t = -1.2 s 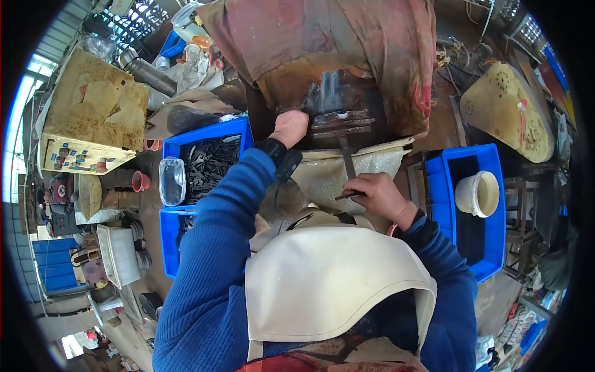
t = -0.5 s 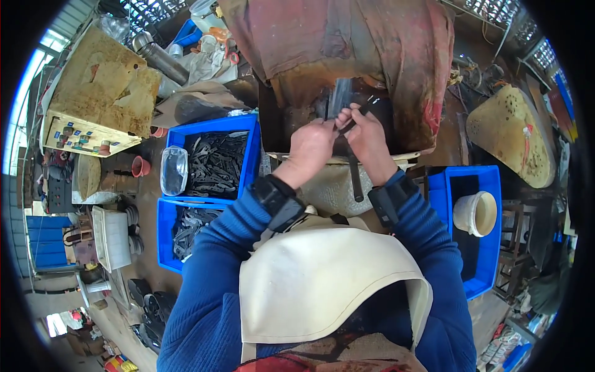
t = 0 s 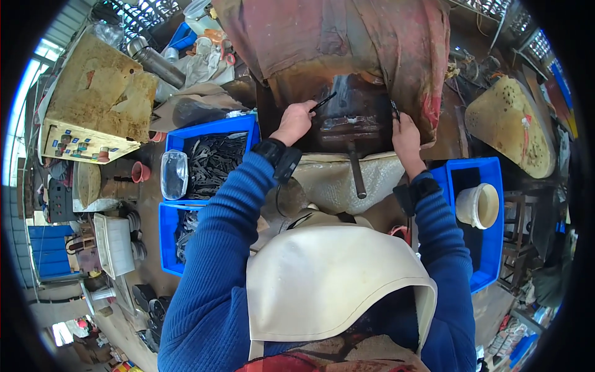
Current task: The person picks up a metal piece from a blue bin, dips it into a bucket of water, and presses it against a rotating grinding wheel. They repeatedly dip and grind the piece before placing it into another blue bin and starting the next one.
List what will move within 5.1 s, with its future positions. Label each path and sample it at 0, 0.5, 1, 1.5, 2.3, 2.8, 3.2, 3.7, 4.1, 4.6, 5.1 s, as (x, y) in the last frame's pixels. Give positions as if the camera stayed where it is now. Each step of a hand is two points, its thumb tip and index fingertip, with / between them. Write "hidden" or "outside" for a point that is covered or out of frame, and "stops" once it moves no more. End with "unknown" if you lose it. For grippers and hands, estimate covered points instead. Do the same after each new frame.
hinged metal clamp with lever handle: (351, 146) (351, 146) (357, 144) (353, 119) (343, 79) stops
small dark metal blade: (323, 102) (341, 117) (349, 119) hidden hidden hidden hidden hidden hidden hidden hidden
small dark metal blade: hidden hidden hidden hidden hidden hidden hidden hidden hidden (226, 170) (214, 176)
left hand: (310, 114)/(318, 104) (321, 123)/(334, 117) (344, 168)/(359, 158) (360, 152)/(370, 139) (345, 45)/(341, 28) (265, 106)/(263, 94) (201, 183)/(200, 178) (223, 164)/(222, 159) (226, 171)/(226, 170) (226, 175)/(227, 170) (217, 182)/(217, 173)
right hand: (396, 118)/(398, 114) (391, 120)/(394, 120) (392, 126)/(394, 127) (393, 125)/(394, 126) (392, 123)/(395, 124) (392, 124)/(395, 126) (395, 121)/(399, 120) (399, 121)/(404, 122) (395, 129)/(399, 131) stops

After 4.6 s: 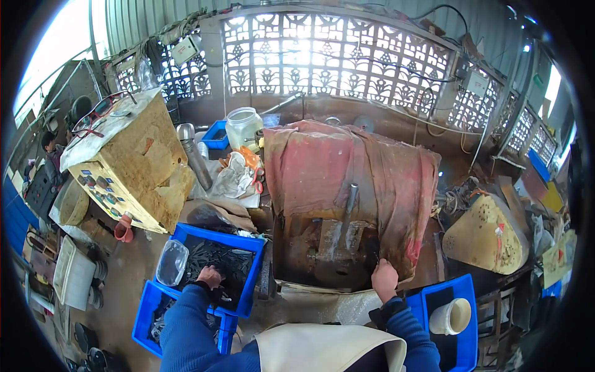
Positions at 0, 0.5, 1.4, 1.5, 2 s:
small dark metal blade: (219, 276) (210, 280) (322, 251) (320, 253) (324, 259)
left hand: (219, 281)/(221, 277) (212, 285)/(213, 277) (313, 261)/(315, 254) (313, 261)/(314, 255) (316, 267)/(316, 263)

